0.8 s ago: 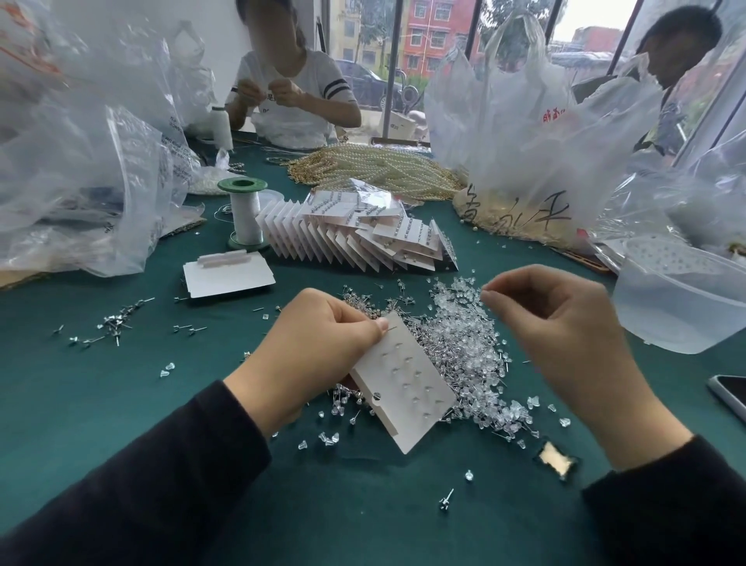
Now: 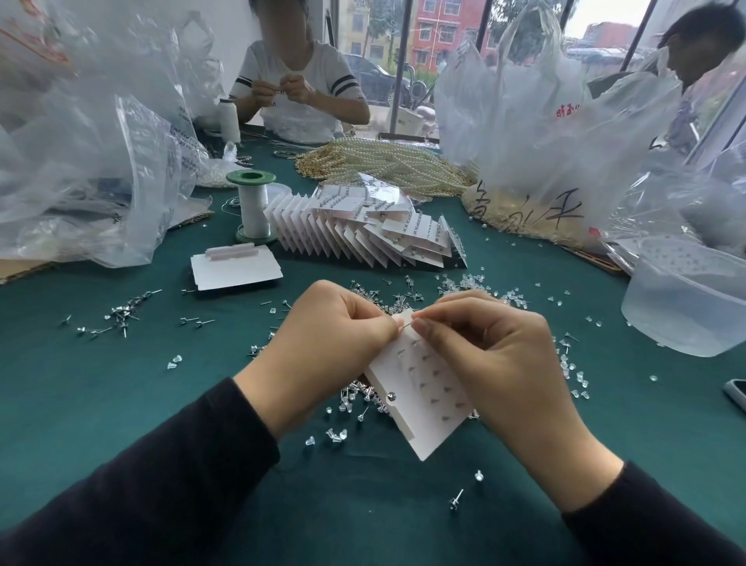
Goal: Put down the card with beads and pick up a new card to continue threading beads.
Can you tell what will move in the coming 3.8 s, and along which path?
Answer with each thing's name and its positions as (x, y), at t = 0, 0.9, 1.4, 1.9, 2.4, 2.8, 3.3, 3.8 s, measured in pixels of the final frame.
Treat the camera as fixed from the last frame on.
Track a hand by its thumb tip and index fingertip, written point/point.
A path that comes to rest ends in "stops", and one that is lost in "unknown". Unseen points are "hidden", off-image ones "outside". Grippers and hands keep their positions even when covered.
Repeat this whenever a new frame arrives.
white earring card with studs: (417, 385) (414, 389) (411, 392) (406, 400) (398, 403) (459, 356) (448, 259) (384, 198)
left hand: (400, 317)/(391, 351) (401, 318)/(394, 351) (408, 310)/(376, 354) (407, 319)/(376, 359) (410, 316)/(373, 356) (398, 250)/(419, 309) (403, 257)/(408, 246) (369, 200)/(358, 202)
right hand: (409, 325)/(409, 322) (411, 326)/(404, 327) (410, 329)/(407, 328) (413, 341)/(409, 347) (411, 339)/(405, 342) (419, 340)/(417, 335) (469, 322)/(464, 324) (478, 304)/(474, 326)

